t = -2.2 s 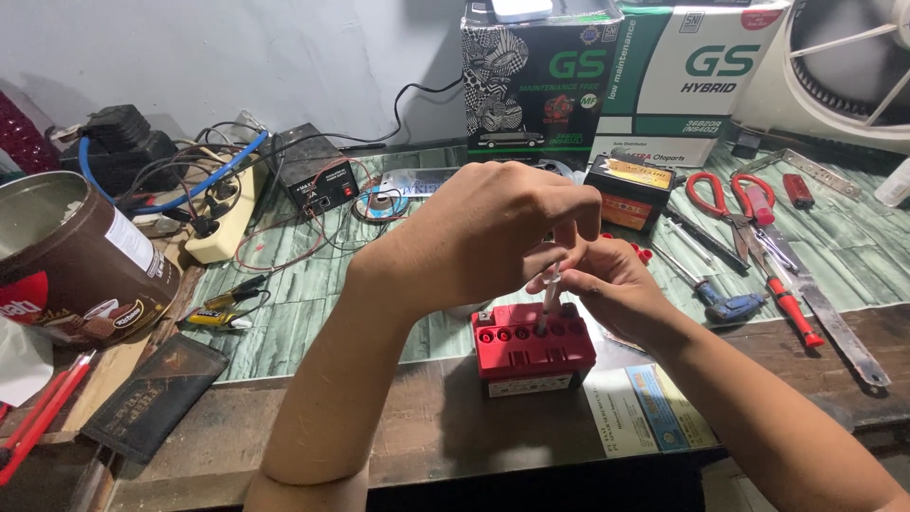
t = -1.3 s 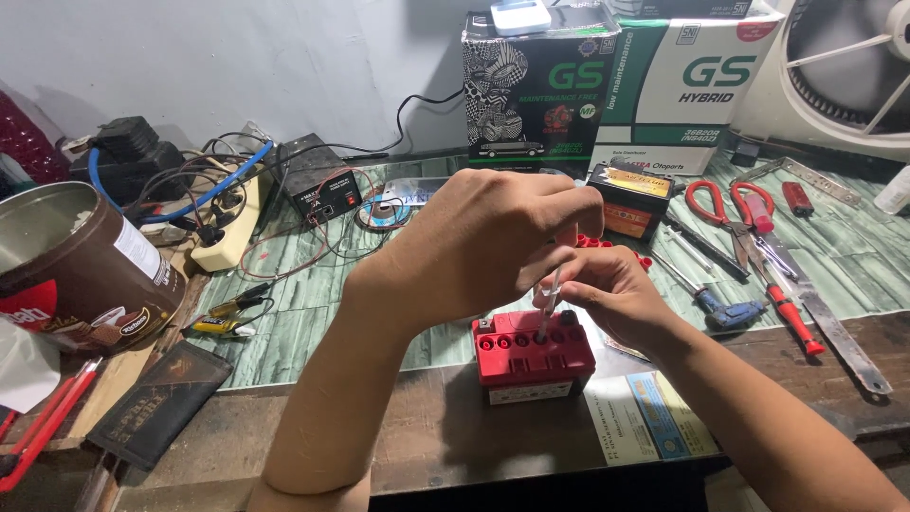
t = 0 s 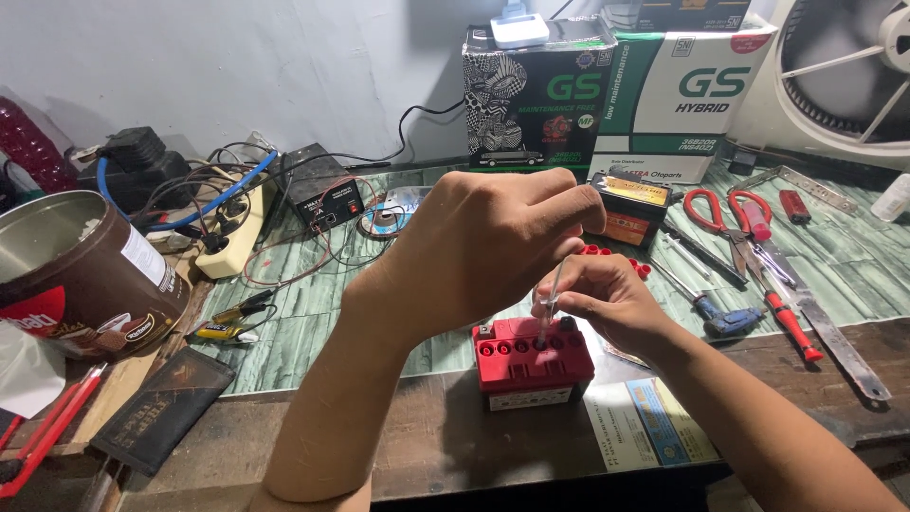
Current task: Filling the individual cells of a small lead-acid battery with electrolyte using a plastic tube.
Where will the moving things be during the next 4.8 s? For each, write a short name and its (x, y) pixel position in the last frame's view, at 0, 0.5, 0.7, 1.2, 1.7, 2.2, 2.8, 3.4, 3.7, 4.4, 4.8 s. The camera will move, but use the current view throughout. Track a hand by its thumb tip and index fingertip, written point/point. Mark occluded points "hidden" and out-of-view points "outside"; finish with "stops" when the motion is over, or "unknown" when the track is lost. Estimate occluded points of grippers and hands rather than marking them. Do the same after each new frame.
clear plastic syringe: (550, 302) (551, 299) (551, 300) (569, 268) (572, 265) (453, 130) (463, 146) (464, 150) (467, 156) (472, 163) (495, 162)
left hand: (570, 216)/(560, 229) (561, 210)/(564, 226) (577, 229)/(579, 222) (559, 291)/(611, 195) (586, 195)/(642, 161) (431, 115)/(448, 48) (437, 134)/(452, 84) (437, 133)/(452, 92) (442, 132)/(457, 92) (450, 124)/(456, 99) (473, 128)/(486, 110)
right hand: (560, 299)/(555, 300) (560, 299)/(555, 300) (562, 298)/(554, 299) (567, 284)/(558, 280) (606, 262)/(570, 256) (591, 247)/(551, 253) (585, 250)/(541, 260) (573, 261)/(534, 269) (569, 266)/(532, 272) (563, 268)/(528, 275) (559, 271)/(533, 270)

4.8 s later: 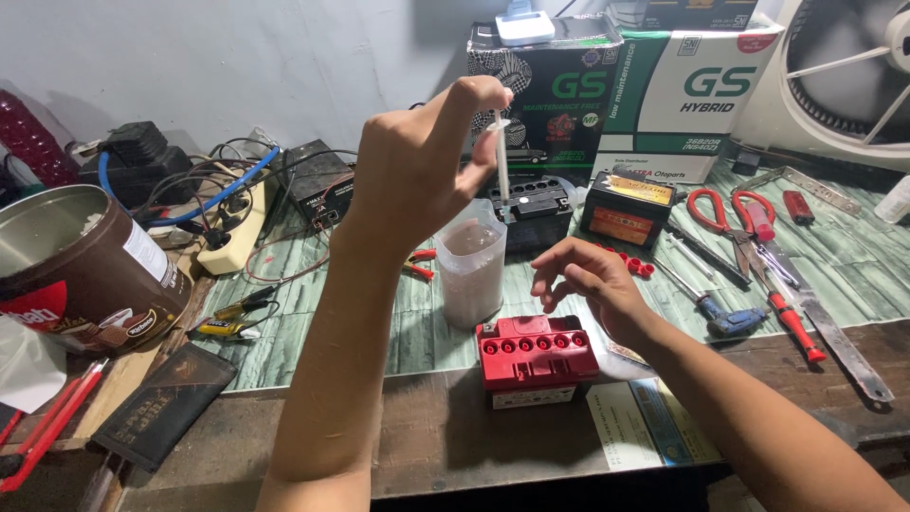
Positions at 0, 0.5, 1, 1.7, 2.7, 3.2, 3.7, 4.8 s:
clear plastic syringe: (502, 159) (565, 239) (565, 264) (551, 289) (552, 297) stops
left hand: (479, 125)/(493, 106) (548, 180)/(582, 175) (547, 209)/(611, 175) (531, 233)/(586, 197) (543, 251)/(564, 245) (541, 247)/(560, 237) (549, 260)/(568, 243) (558, 244)/(583, 233)
right hand: (564, 269)/(537, 268) (576, 269)/(564, 258) (562, 293)/(560, 291) (550, 305)/(554, 308) (549, 324)/(544, 322) (545, 328)/(543, 325) (562, 291)/(552, 300) (564, 293)/(559, 294)

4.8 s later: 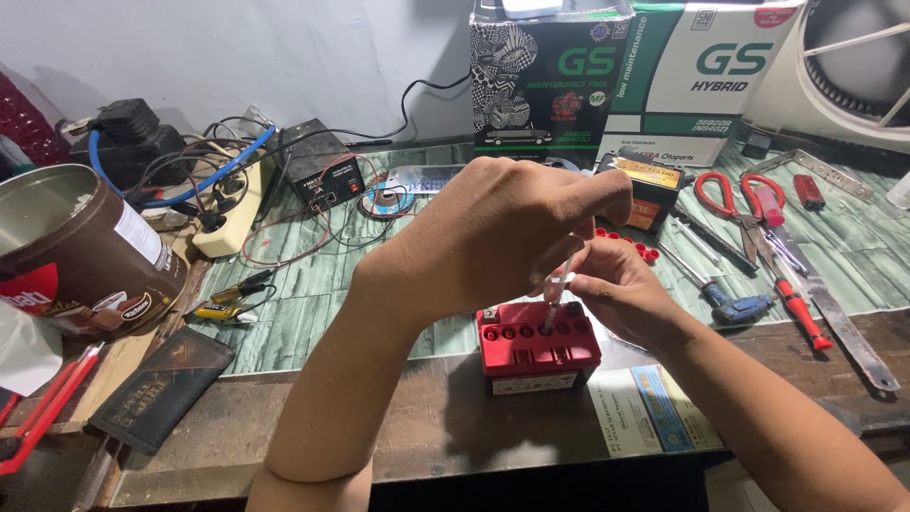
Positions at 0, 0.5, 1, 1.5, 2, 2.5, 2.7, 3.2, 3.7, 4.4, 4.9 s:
clear plastic syringe: (556, 289) (558, 287) (559, 287) (561, 284) (562, 284) (579, 257) (596, 260) (607, 251) (450, 112) (453, 121) (463, 136)
left hand: (565, 230)/(592, 218) (566, 217)/(592, 210) (567, 225)/(629, 188) (569, 215)/(628, 179) (558, 204)/(596, 195) (576, 238)/(661, 157) (572, 228)/(710, 152) (613, 193)/(728, 160) (438, 86)/outside (434, 95)/(425, 14) (442, 110)/(442, 75)
right hand: (569, 281)/(563, 281) (568, 280)/(565, 282) (572, 285)/(569, 282) (570, 285)/(569, 284) (572, 286)/(570, 284) (573, 280)/(583, 274) (606, 260)/(606, 250) (607, 260)/(575, 251) (639, 210)/(592, 216) (602, 230)/(559, 240) (596, 234)/(551, 247)

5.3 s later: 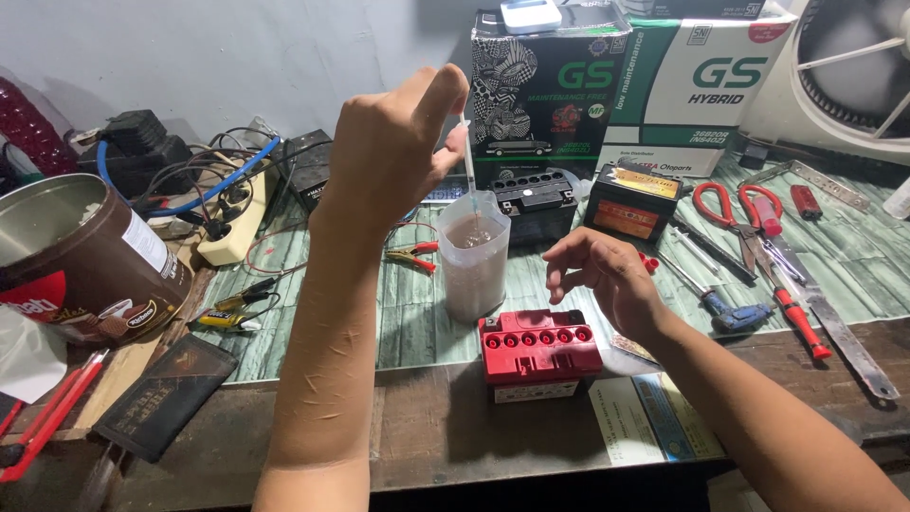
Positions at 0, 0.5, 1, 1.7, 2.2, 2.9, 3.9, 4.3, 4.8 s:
clear plastic syringe: (469, 156) (466, 161) (514, 157) (567, 254) (567, 257) (566, 260) (557, 299) stops
left hand: (451, 125)/(449, 105) (438, 118)/(442, 130) (504, 118)/(476, 124) (563, 234)/(580, 195) (560, 238)/(577, 199) (562, 245)/(573, 205) (568, 269)/(583, 236) (574, 270)/(590, 238) (564, 269)/(591, 239)
right hand: (592, 246)/(547, 262) (588, 248)/(543, 265) (580, 249)/(557, 253) (557, 295)/(559, 293) (558, 295)/(560, 293) (557, 297)/(558, 300) (562, 297)/(556, 287) (582, 277)/(565, 281) (574, 281)/(552, 290)

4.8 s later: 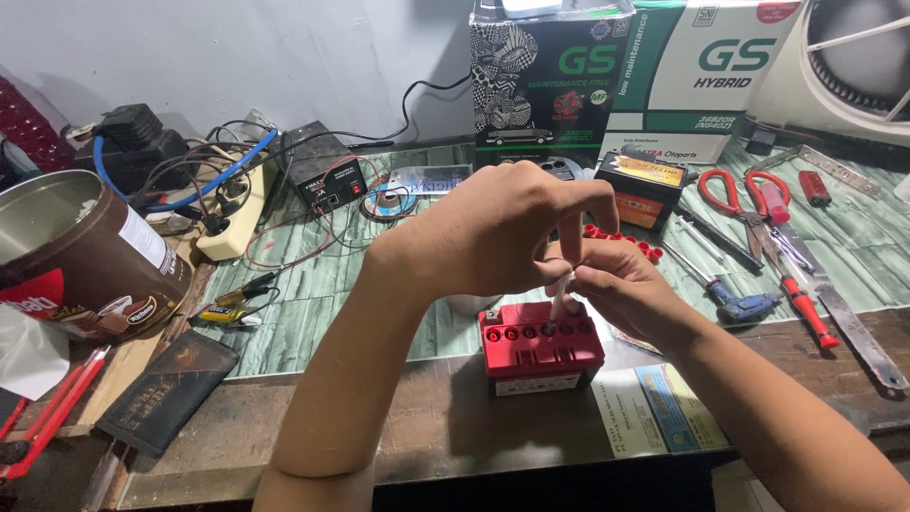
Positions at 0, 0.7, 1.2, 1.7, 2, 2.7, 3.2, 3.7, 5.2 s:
clear plastic syringe: (560, 292) (560, 290) (558, 291) (559, 290) (560, 287) (562, 285) (563, 284) (563, 285) (568, 263)
left hand: (565, 262)/(592, 231) (544, 268)/(590, 233) (547, 266)/(595, 224) (547, 269)/(601, 214) (547, 273)/(597, 216) (548, 265)/(604, 209) (540, 244)/(598, 206) (575, 217)/(605, 202) (573, 202)/(585, 173)

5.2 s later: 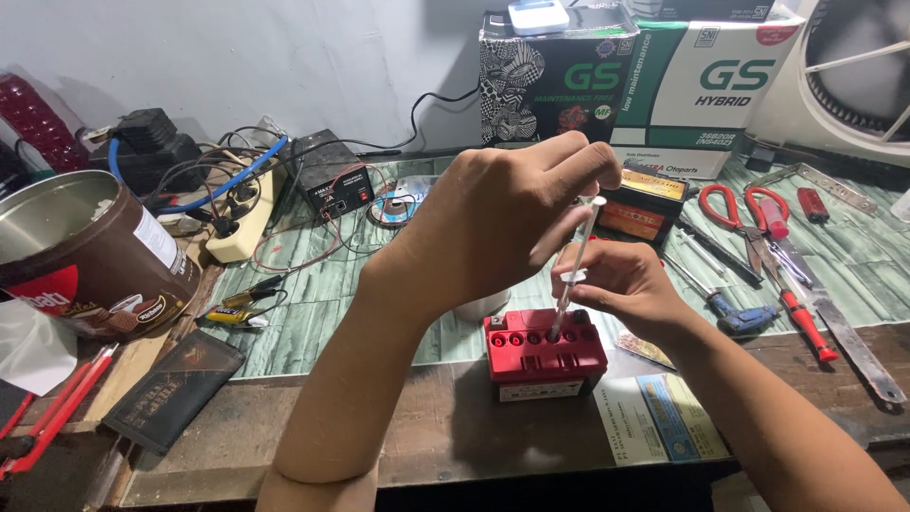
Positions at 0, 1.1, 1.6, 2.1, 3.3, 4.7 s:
clear plastic syringe: (574, 270) (603, 242) (535, 171) (465, 125) (477, 149) (479, 147)
left hand: (581, 211)/(594, 183) (596, 218)/(707, 151) (503, 143)/(578, 58) (444, 112)/(451, 28) (460, 146)/(460, 84) (462, 131)/(463, 102)
right hand: (573, 293)/(561, 276) (612, 251)/(591, 241) (632, 233)/(587, 227) (608, 236)/(565, 243) (587, 249)/(544, 262) (475, 157)/(482, 138)

